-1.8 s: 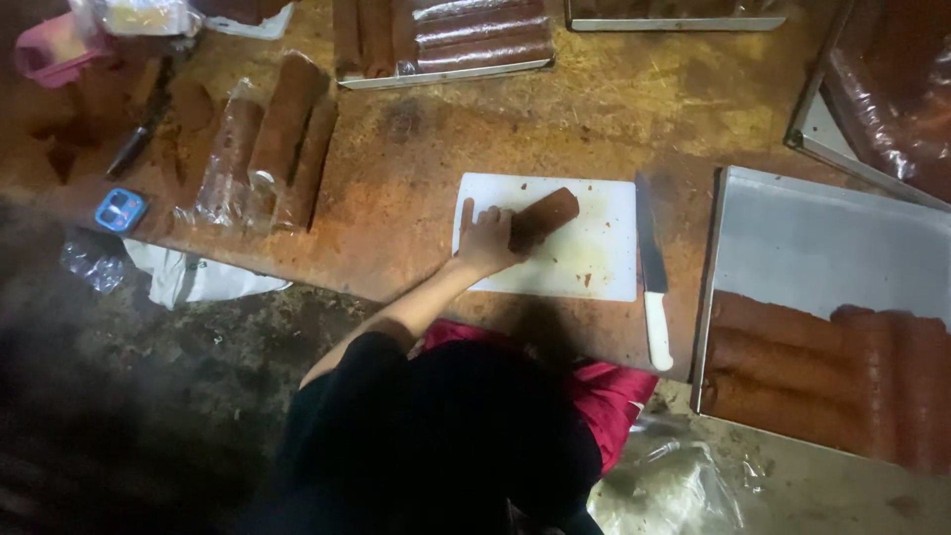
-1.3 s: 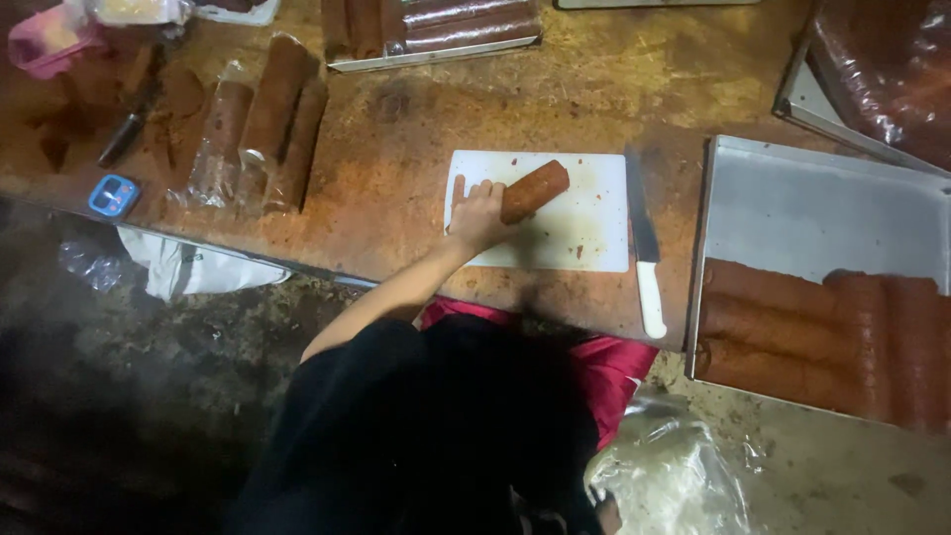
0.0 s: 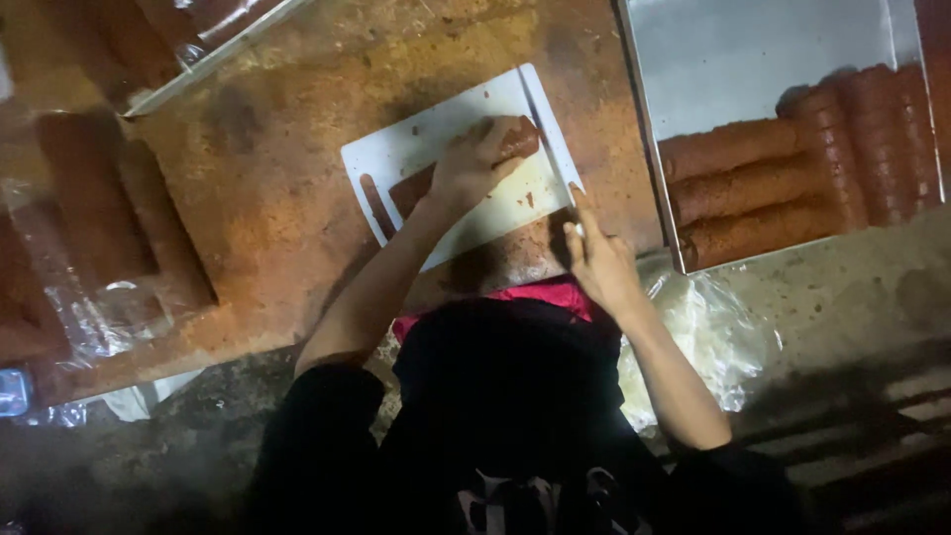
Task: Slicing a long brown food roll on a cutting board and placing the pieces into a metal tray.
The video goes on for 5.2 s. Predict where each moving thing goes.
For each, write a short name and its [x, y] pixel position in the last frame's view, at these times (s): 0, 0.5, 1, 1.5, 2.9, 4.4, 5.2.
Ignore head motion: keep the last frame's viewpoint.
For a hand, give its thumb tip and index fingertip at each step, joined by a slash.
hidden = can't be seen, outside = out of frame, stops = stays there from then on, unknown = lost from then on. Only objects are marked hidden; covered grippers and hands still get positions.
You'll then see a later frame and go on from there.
white-handled knife: [562, 175] [544, 194] [518, 145] [537, 199] [522, 217] [499, 220] [498, 246]
left hand: [519, 162]/[518, 128] [517, 159]/[513, 138] [515, 159]/[511, 140] [500, 166]/[499, 139] [489, 176]/[480, 150] [473, 180]/[472, 156] [477, 178]/[469, 149]
right hand: [563, 233]/[566, 193] [561, 264]/[556, 224] [527, 210]/[524, 163] [549, 272]/[547, 229] [540, 288]/[537, 248] [524, 293]/[517, 251] [518, 312]/[516, 264]

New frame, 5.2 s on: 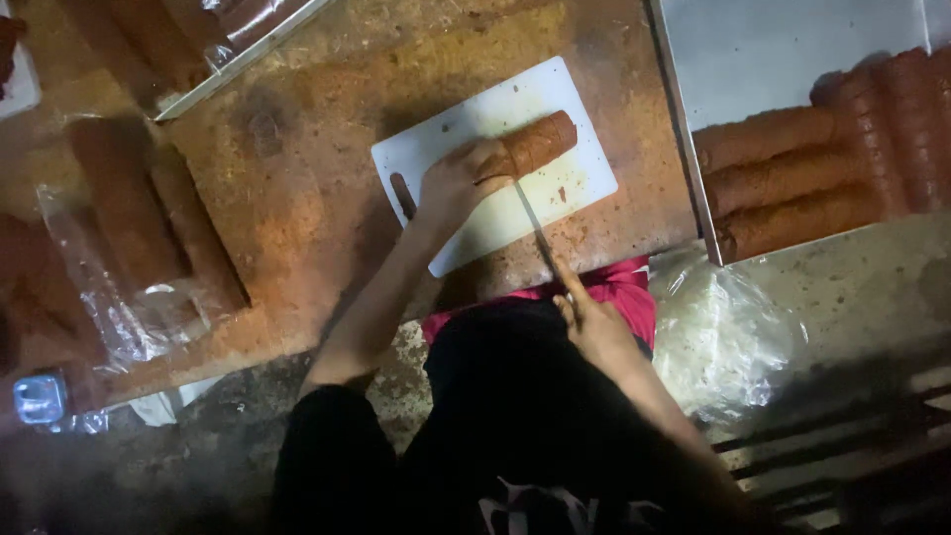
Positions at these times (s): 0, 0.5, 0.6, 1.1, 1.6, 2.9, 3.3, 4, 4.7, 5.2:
white-handled knife: [541, 241] [530, 229] [525, 220] [522, 231] [521, 236] [510, 249] [475, 200] [506, 261] [467, 223] [626, 175]
left hand: [511, 172]/[502, 143] [492, 188]/[491, 158] [493, 188]/[491, 158] [492, 183]/[479, 153] [475, 187]/[461, 149] [469, 205]/[466, 175] [472, 201]/[463, 175] [454, 224]/[454, 195] [449, 215]/[443, 189] [461, 219]/[441, 166]
right hand: [558, 307]/[555, 258] [545, 295]/[541, 248] [531, 276]/[528, 228] [530, 283]/[527, 236] [543, 303]/[535, 258] [542, 319]/[531, 272] [483, 236]/[469, 193] [532, 325]/[517, 276] [484, 276]/[476, 237] [612, 224]/[621, 194]

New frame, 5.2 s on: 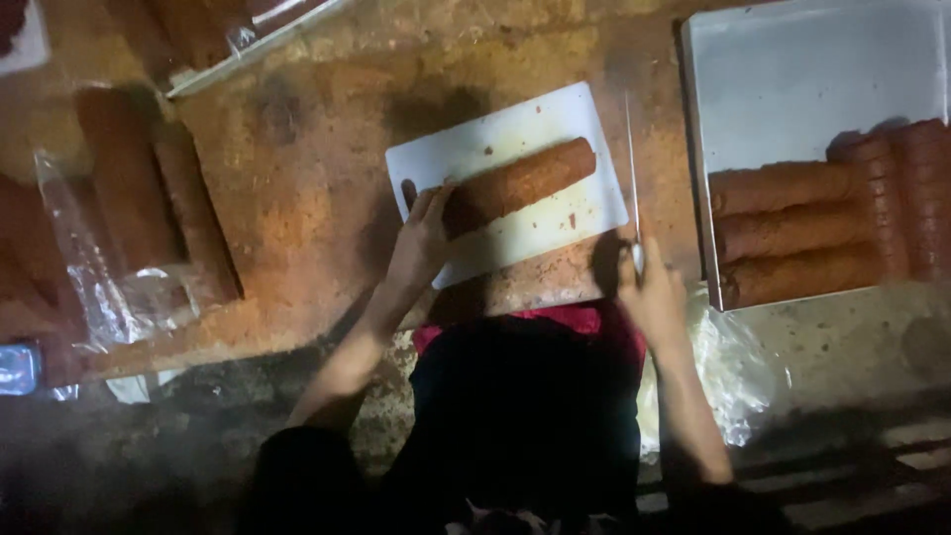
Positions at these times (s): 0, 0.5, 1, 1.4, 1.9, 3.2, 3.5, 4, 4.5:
long brown cake roll: [517, 186] [510, 176] [714, 90] [711, 103] [725, 91] [719, 98] stops
long brown cake roll: [128, 181] [128, 181] [128, 181] [128, 181] [128, 181] [493, 206] [481, 199] [485, 183] [490, 165]
white-handled knife: [636, 208] [631, 147] stops
clear plastic wrapper: [132, 196] [132, 196] [132, 196] [132, 196] [132, 196] [498, 222] [574, 197] [850, 268] [702, 386]
left hand: [467, 232]/[453, 178] [474, 229]/[465, 177] [699, 37]/[749, 20] [693, 43]/[769, 4] [693, 64]/outside [493, 245]/[462, 182] [489, 198]/[491, 190] [505, 214]/[493, 171] [518, 195]/[496, 141]
right hand: [617, 256]/[630, 227] [558, 204]/[570, 136] [693, 159]/[751, 134] [708, 178]/[749, 151] [708, 185]/[756, 152] [524, 232]/[518, 216] [628, 184]/[627, 170] [896, 371]/[879, 386] [686, 421]/[683, 421]

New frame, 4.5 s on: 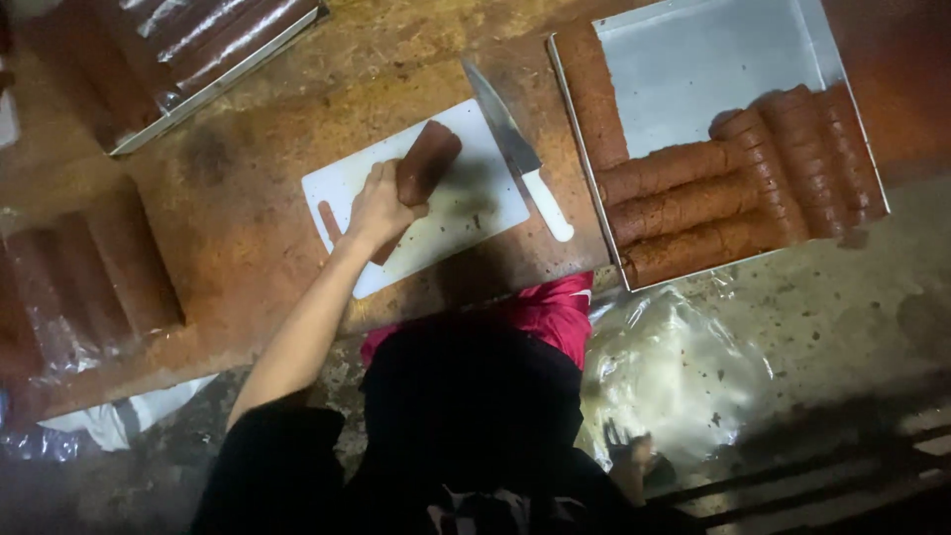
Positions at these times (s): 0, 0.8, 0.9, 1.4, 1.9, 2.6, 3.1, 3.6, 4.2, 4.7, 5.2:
white-handled knife: [522, 155] [526, 162] [522, 177] [486, 211] [458, 153] [470, 215] [431, 144] [471, 242] [448, 202] [454, 234] [445, 246]
left hand: [427, 211]/[402, 166] [475, 189]/[467, 157] [475, 191]/[467, 164] [472, 187]/[460, 168] [471, 184]/[466, 167] [457, 194]/[452, 178] [457, 193]/[450, 175] [455, 195]/[451, 168] [450, 197]/[443, 172] [447, 198]/[443, 178] [432, 209]/[426, 183]
right hand: [664, 427]/[664, 429] [524, 206]/[535, 184] [518, 212]/[526, 197] [501, 264]/[497, 223] [477, 220]/[470, 181] [493, 285]/[488, 247] [447, 204]/[440, 167] [496, 312]/[493, 274] [469, 274]/[467, 235] [471, 296]/[469, 257] [472, 320]/[471, 277]

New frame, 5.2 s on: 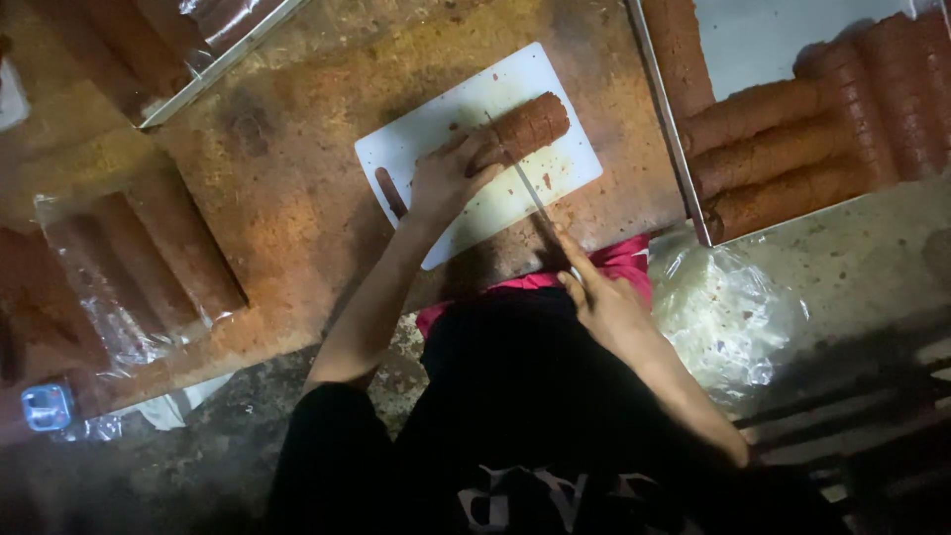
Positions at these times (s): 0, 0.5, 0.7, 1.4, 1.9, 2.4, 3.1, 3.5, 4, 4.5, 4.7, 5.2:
white-handled knife: [539, 207] [487, 128] [493, 139] [528, 221] [469, 134] [520, 242] [456, 151] [498, 242] [488, 234] [447, 185] [484, 250] [476, 247]
left hand: [500, 166]/[491, 138] [498, 161]/[492, 142] [504, 160]/[491, 132] [483, 181]/[479, 152] [484, 176]/[476, 145] [482, 187]/[470, 149] [473, 189]/[464, 156] [472, 186]/[462, 156] [461, 202]/[452, 168] [457, 191]/[446, 164] [461, 194]/[446, 162] [446, 208]/[434, 187]
right hand: [564, 282]/[557, 238] [502, 193]/[496, 154] [507, 207]/[502, 161] [552, 295]/[547, 248] [486, 195]/[476, 154] [554, 319]/[545, 270] [478, 216]/[470, 172] [518, 302]/[515, 259] [521, 306]/[511, 259] [469, 240]/[461, 197] [512, 312]/[504, 268] [514, 314]/[501, 271]

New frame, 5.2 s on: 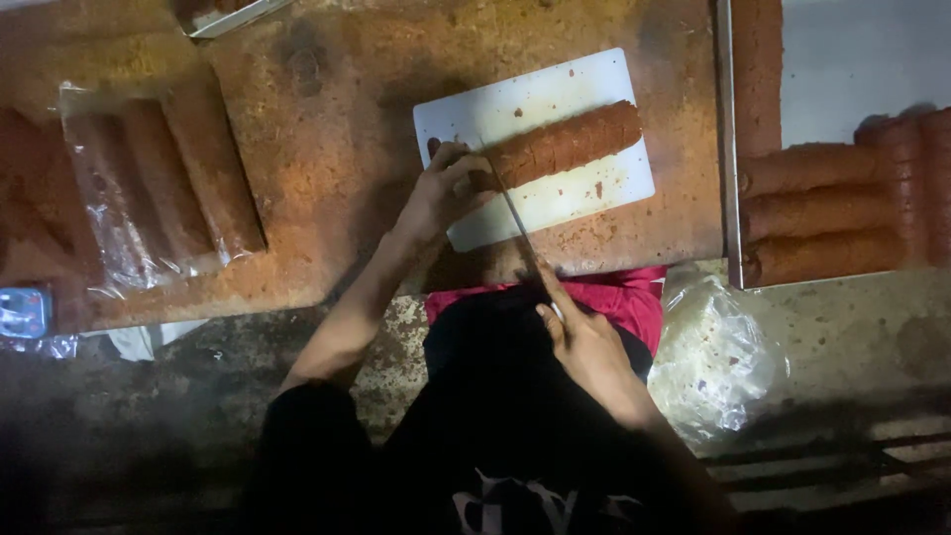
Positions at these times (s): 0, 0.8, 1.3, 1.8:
long brown cake roll: [554, 150] [554, 145] [556, 146] [596, 132]
white-handled knife: [525, 238] [522, 248] [659, 150] [672, 92]
left hand: [493, 192]/[489, 167] [493, 183]/[482, 156] [496, 197]/[482, 151] [568, 174]/[563, 114]
right hand: [546, 314]/[542, 268] [541, 316]/[537, 269] [656, 214]/[665, 184] [645, 159]/[656, 98]

